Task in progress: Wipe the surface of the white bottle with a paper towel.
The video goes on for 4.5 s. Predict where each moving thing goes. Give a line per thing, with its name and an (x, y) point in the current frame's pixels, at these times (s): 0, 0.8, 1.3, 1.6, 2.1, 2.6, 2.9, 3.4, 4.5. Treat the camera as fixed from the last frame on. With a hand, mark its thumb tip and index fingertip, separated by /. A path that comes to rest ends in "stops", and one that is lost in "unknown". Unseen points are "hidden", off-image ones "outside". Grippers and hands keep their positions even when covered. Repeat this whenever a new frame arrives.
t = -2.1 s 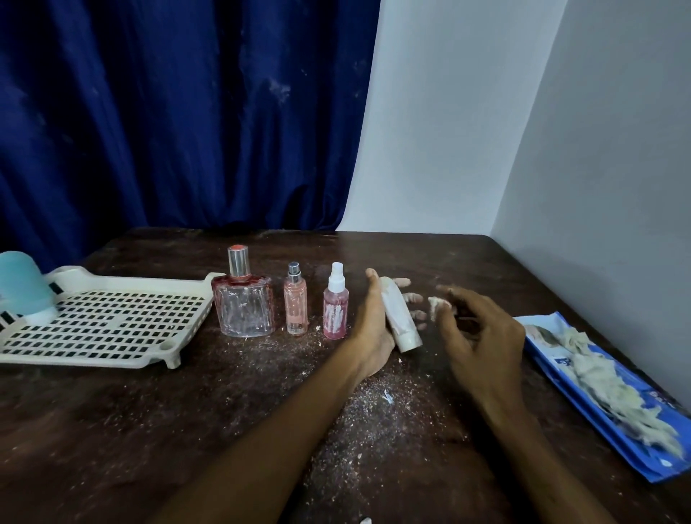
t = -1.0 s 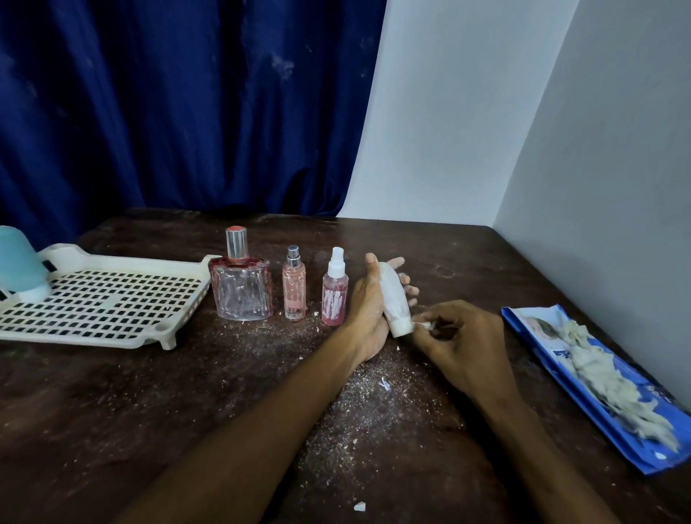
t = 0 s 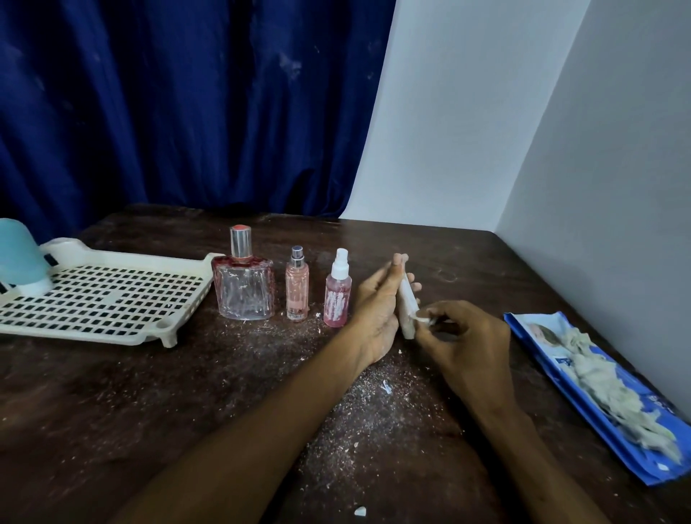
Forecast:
small crumpled paper towel: (423, 320) (423, 313) (438, 314) (427, 317) (421, 321) (425, 317) (424, 323) (415, 319) (422, 315)
left hand: (406, 258)/(416, 259) (404, 262)/(405, 261) (387, 264)/(406, 267) (382, 262)/(410, 267) (381, 260)/(415, 272) (384, 261)/(417, 272) (384, 259)/(417, 271) (380, 259)/(412, 270) (385, 257)/(416, 266)
right hand: (416, 327)/(420, 312) (419, 325)/(422, 314) (436, 313)/(437, 300) (430, 314)/(426, 300) (423, 324)/(418, 307) (425, 320)/(425, 306) (421, 327)/(422, 321) (419, 321)/(415, 302) (424, 319)/(419, 305)

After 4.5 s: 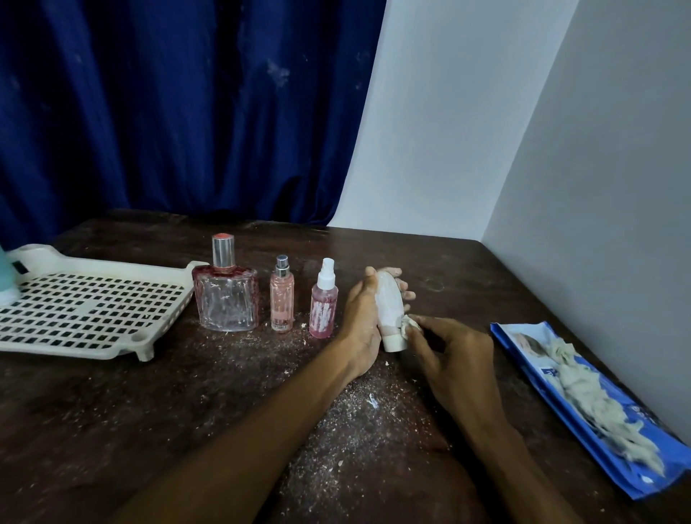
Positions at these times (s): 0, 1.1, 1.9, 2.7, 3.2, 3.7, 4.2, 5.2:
left hand: (373, 266)/(404, 276) (389, 268)/(409, 268) (389, 271)/(402, 266) (396, 271)/(402, 264) (390, 273)/(403, 266) (382, 271)/(400, 264) (379, 269)/(398, 266) (374, 267)/(400, 267)
right hand: (411, 330)/(406, 315) (408, 335)/(405, 320) (403, 330)/(404, 312) (413, 323)/(413, 305) (422, 322)/(421, 311) (409, 335)/(409, 314) (414, 321)/(408, 304) (411, 316)/(409, 304)

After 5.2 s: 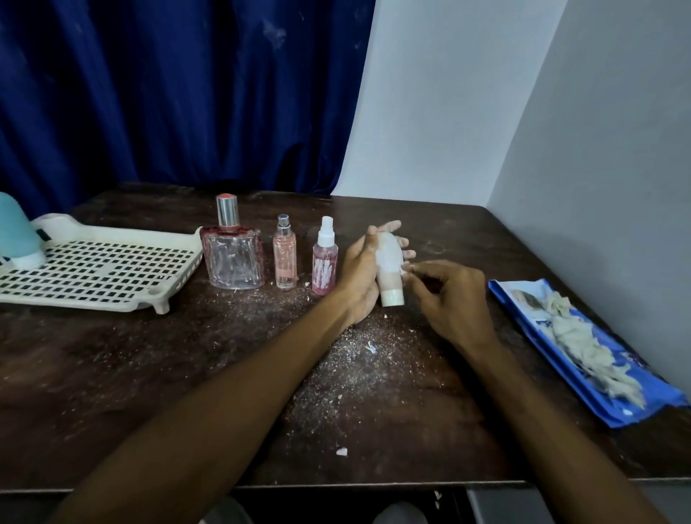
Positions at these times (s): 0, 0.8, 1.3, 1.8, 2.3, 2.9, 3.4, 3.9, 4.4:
small crumpled paper towel: (406, 271) (404, 272) (407, 271) (410, 272) (410, 271) (405, 268) (404, 264) (416, 272) (405, 254)
left hand: (373, 227)/(399, 228) (377, 229)/(404, 228) (381, 228)/(403, 226) (386, 235)/(405, 227) (388, 235)/(404, 226) (390, 236)/(406, 225) (389, 235)/(406, 223) (399, 238)/(411, 222) (402, 236)/(412, 220)

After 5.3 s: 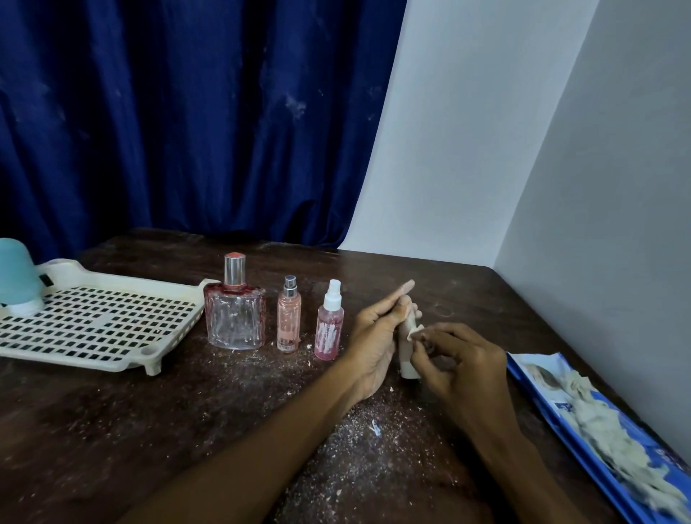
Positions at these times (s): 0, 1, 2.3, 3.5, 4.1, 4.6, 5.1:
small crumpled paper towel: (416, 333) (403, 343) (425, 324) (433, 321) (426, 325) (421, 331) (418, 325)
left hand: (410, 303)/(417, 283) (401, 297)/(417, 287) (389, 298)/(420, 306) (399, 301)/(425, 303) (407, 302)/(424, 295) stops
right hand: (418, 348)/(415, 335) (407, 353)/(404, 339) (428, 337)/(425, 333) (435, 335)/(432, 326) (428, 337)/(428, 323) (421, 338)/(422, 325) (421, 332)/(423, 318)

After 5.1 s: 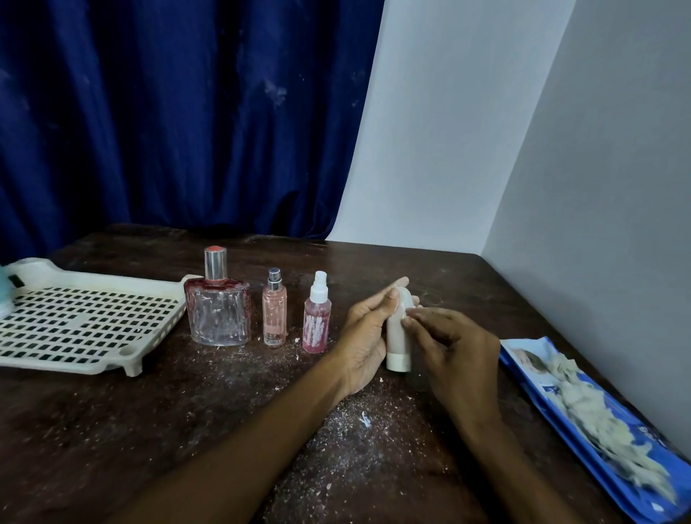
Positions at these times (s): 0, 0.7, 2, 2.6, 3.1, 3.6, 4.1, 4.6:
white squeeze bottle: (397, 328) (401, 331) (402, 331) (404, 333) (408, 333) (406, 335) (403, 329) (411, 334)
small crumpled paper towel: (407, 316) (414, 311) (417, 310) (417, 303) (422, 296) (420, 298) (423, 298) (432, 298)
left hand: (397, 294)/(410, 284) (401, 297)/(415, 284) (400, 296)/(414, 285) (407, 298)/(419, 286) (415, 296)/(423, 284) (412, 296)/(421, 285) (395, 290)/(417, 291) (421, 304)/(419, 283)
right hand: (410, 322)/(411, 308) (415, 322)/(414, 309) (419, 321)/(418, 308) (417, 314)/(418, 302) (428, 307)/(427, 294) (419, 313)/(420, 300) (427, 307)/(427, 294) (438, 306)/(438, 291)

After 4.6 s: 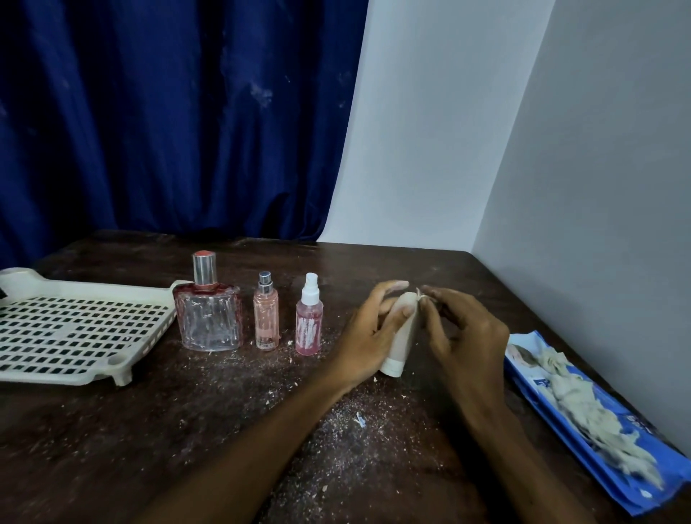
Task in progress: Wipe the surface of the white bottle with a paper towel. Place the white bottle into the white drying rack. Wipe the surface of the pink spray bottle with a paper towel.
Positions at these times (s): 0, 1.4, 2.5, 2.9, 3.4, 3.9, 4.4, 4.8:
white squeeze bottle: (402, 333) (402, 325) outside outside outside outside outside outside
small crumpled paper towel: (421, 296) (426, 330) (416, 338) (411, 335) (407, 336) (413, 337) (411, 336) (412, 329)
left hand: (410, 302)/(408, 282) (413, 325)/(397, 297) outside outside (12, 303)/outside outside outside (31, 257)/(41, 249)
right hand: (427, 304)/(427, 289) (440, 328)/(436, 321) (427, 335)/(424, 331) (423, 333)/(419, 326) (420, 336)/(417, 327) (424, 335)/(422, 330) (423, 335)/(422, 327) (426, 337)/(414, 319)

